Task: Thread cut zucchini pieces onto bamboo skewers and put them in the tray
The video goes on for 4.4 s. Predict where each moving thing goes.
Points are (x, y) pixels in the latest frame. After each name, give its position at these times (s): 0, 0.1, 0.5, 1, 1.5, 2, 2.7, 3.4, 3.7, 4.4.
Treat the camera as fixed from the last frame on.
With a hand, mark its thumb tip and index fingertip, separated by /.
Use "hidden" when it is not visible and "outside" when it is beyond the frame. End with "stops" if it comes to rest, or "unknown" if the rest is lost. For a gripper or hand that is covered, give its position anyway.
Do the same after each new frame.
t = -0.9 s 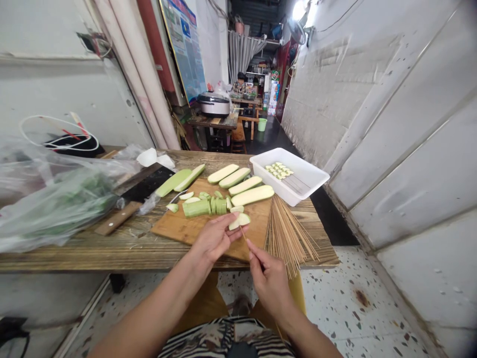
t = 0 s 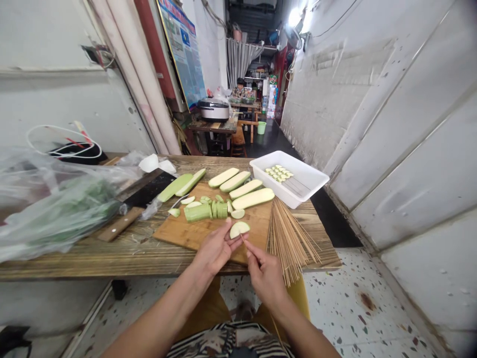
bamboo skewer: (253, 260) (253, 259) (249, 261) (250, 258) (265, 254) (265, 257) (254, 258) (248, 267) (256, 260) (254, 267)
half-moon zucchini slice: (239, 230) (239, 229) (237, 235) (246, 245) (262, 246) (263, 252) (253, 252) (248, 261) (255, 255) (255, 265)
half-moon zucchini slice: hidden hidden hidden hidden hidden hidden (226, 230) (235, 227) stops
left hand: (234, 220)/(238, 223) (232, 219)/(237, 223) (236, 228)/(237, 228) (247, 239)/(249, 240) (229, 218)/(228, 203) (230, 212)/(236, 202) (229, 229)/(228, 218) (230, 224)/(230, 222) stops
right hand: (250, 253)/(242, 240) (249, 254)/(241, 243) (251, 266)/(243, 268) (251, 257)/(244, 266) (266, 254)/(261, 264) (266, 259)/(262, 270) (255, 260)/(251, 270) (252, 270)/(246, 275) (259, 264)/(253, 267) (259, 275)/(252, 282)

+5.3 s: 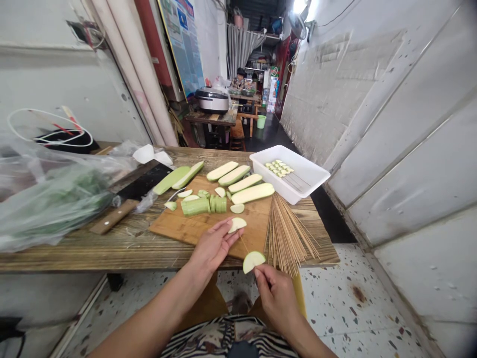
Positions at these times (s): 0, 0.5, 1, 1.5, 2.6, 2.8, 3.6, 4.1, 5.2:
bamboo skewer: (253, 263) (254, 260) (249, 260) (250, 259) (248, 257) (247, 255) (248, 257) (251, 258) (255, 259)
half-moon zucchini slice: (253, 261) (253, 257) (249, 257) (250, 256) (246, 251) (246, 249) (244, 242) (253, 251) (254, 250)
half-moon zucchini slice: (237, 225) (240, 227) (237, 227) (239, 227) (241, 233) (240, 231) (238, 225) (242, 222) (250, 237)
left hand: (232, 223)/(233, 219) (234, 225)/(236, 222) (231, 221)/(235, 221) (234, 223)/(237, 222) (237, 226)/(239, 227) (238, 225)/(240, 227) (245, 231)/(252, 231) (251, 238)/(259, 239) (246, 227)/(256, 228)
right hand: (257, 270)/(251, 280) (257, 267)/(252, 280) (253, 267)/(248, 278) (254, 265)/(249, 277) (250, 260)/(244, 270) (249, 256)/(243, 265) (251, 266)/(240, 268) (255, 263)/(246, 268) (258, 262)/(251, 271)

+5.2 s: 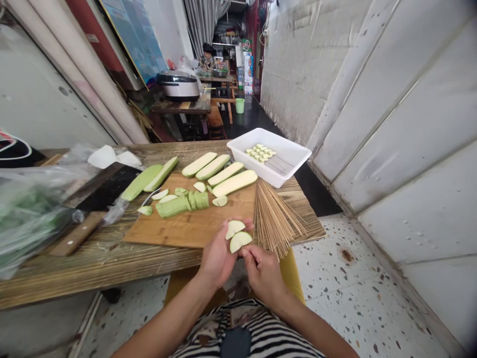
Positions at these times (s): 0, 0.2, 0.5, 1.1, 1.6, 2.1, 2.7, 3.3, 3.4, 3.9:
bamboo skewer: (242, 249) (255, 243) (261, 240) (260, 240) (260, 240) (261, 241) (258, 245) (257, 241) (258, 241) (255, 244)
half-moon zucchini slice: (240, 241) (253, 236) (260, 234) (258, 234) (259, 234) (260, 236) (257, 239) (257, 235) (257, 237) (254, 238)
half-moon zucchini slice: (235, 229) (248, 224) (255, 222) (254, 222) (255, 222) (255, 223) (252, 226) (251, 223) (252, 224) (248, 226)
small pale zucchini slice: (220, 200) (220, 200) (220, 200) (220, 200) (223, 206) (226, 213) (226, 208) (225, 203) stops
left hand: (228, 220)/(240, 218) (215, 212)/(219, 205) (220, 206)/(221, 199) (221, 206)/(224, 203) (225, 210)/(226, 207) (230, 214)/(226, 212) (226, 210)/(229, 208) (207, 206)/(212, 194) (208, 207)/(212, 194) (207, 198)/(209, 183)
right hand: (246, 251)/(240, 261) (257, 245)/(251, 254) (264, 245)/(259, 252) (262, 243)/(256, 248) (263, 244)/(256, 249) (263, 246)/(256, 250) (260, 250)/(253, 253) (260, 246)/(254, 249) (260, 247)/(254, 249) (257, 250)/(251, 256)

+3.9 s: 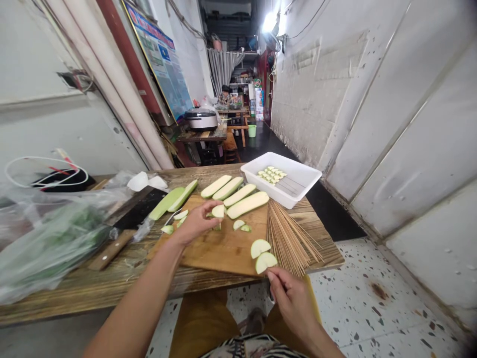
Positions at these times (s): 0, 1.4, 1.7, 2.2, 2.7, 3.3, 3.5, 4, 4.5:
bamboo skewer: (267, 267) (245, 282) stops
half-moon zucchini slice: (266, 262) (245, 279) stops
half-moon zucchini slice: (260, 248) (237, 265) (237, 266) (238, 262) stops
half-moon zucchini slice: (218, 211) (216, 233) (216, 233) (220, 228) (220, 229) (220, 230) (222, 230) (225, 232) (226, 232)
left hand: (223, 219)/(224, 204) (217, 227)/(226, 223) (219, 226)/(220, 226) (219, 224)/(226, 218) (218, 224)/(225, 217) (220, 225)/(226, 219) (221, 226)/(227, 220) (224, 227)/(229, 221) (221, 224)/(229, 220)
right hand: (270, 275)/(264, 281) (250, 292)/(244, 299) stops

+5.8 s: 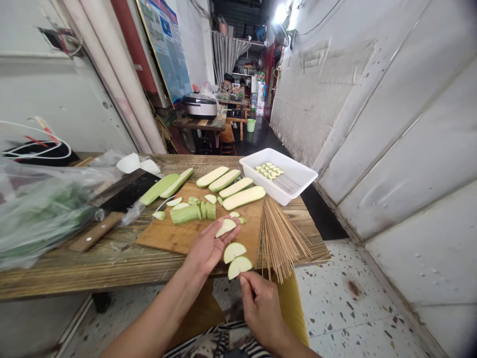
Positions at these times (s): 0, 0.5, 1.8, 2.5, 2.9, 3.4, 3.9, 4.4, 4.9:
bamboo skewer: (240, 271) (242, 268) (279, 266) (275, 265) (272, 264) (272, 267) (265, 265) (252, 266) (247, 262)
half-moon zucchini slice: (239, 266) (241, 261) (279, 259) (273, 259) (272, 259) (272, 261) (265, 260) (252, 262) (247, 260)
half-moon zucchini slice: (234, 252) (236, 246) (274, 244) (269, 245) (268, 245) (267, 248) (260, 247) (246, 247) (242, 245)
half-moon zucchini slice: (225, 228) (232, 233) (271, 232) (265, 233) (263, 233) (263, 235) (255, 234) (241, 234) (236, 231)
half-moon zucchini slice: hidden hidden hidden hidden hidden hidden (219, 204) (220, 230) (216, 239)
left hand: (226, 220)/(231, 218) (232, 225)/(239, 222) (232, 220)/(234, 213) (209, 212)/(214, 196) (213, 217)/(220, 203) (215, 215)/(224, 198) (223, 213)/(222, 194) (224, 224)/(228, 216) (214, 241)/(220, 212)
right hand: (245, 278)/(236, 289) (246, 273)/(237, 281) (280, 272)/(274, 273) (278, 272)/(272, 272) (277, 272)/(269, 274) (276, 273)/(268, 276) (270, 272)/(261, 279) (257, 273)/(249, 276) (252, 272)/(244, 272)

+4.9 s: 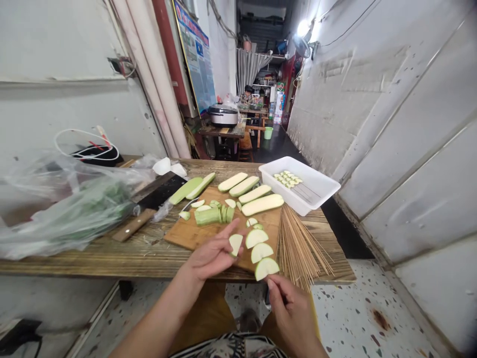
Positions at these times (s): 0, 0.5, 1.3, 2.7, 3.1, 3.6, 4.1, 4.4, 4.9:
bamboo skewer: (266, 271) (265, 272) (260, 281) (260, 286) (260, 285) (262, 283) (260, 287) (260, 289) (261, 293)
half-moon zucchini slice: (266, 268) (265, 268) (260, 277) (260, 282) (260, 282) (261, 278) (259, 282) (259, 285) (260, 287)
half-moon zucchini slice: (262, 253) (260, 252) (254, 262) (254, 266) (254, 266) (256, 263) (253, 266) (253, 268) (254, 270)
half-moon zucchini slice: (256, 238) (254, 237) (248, 248) (247, 253) (248, 251) (250, 248) (247, 251) stops
half-moon zucchini slice: (236, 244) (233, 226) (237, 227) (237, 229) (239, 230) (242, 229) (237, 232) (237, 235) (240, 238)
left hand: (235, 245)/(240, 217) (229, 229)/(236, 219) (235, 225)/(240, 220) (236, 225)/(242, 221) (240, 226)/(246, 222) (238, 223)/(248, 219) (232, 219)/(243, 220) (234, 222)/(245, 224) (236, 225)/(247, 228)
right hand: (271, 282)/(262, 281) (269, 283)/(261, 284) (265, 291)/(257, 297) (266, 294)/(258, 303) (266, 295)/(257, 305) (268, 291)/(258, 297) (266, 297)/(257, 302) (266, 299)/(258, 306) (266, 303)/(257, 307)

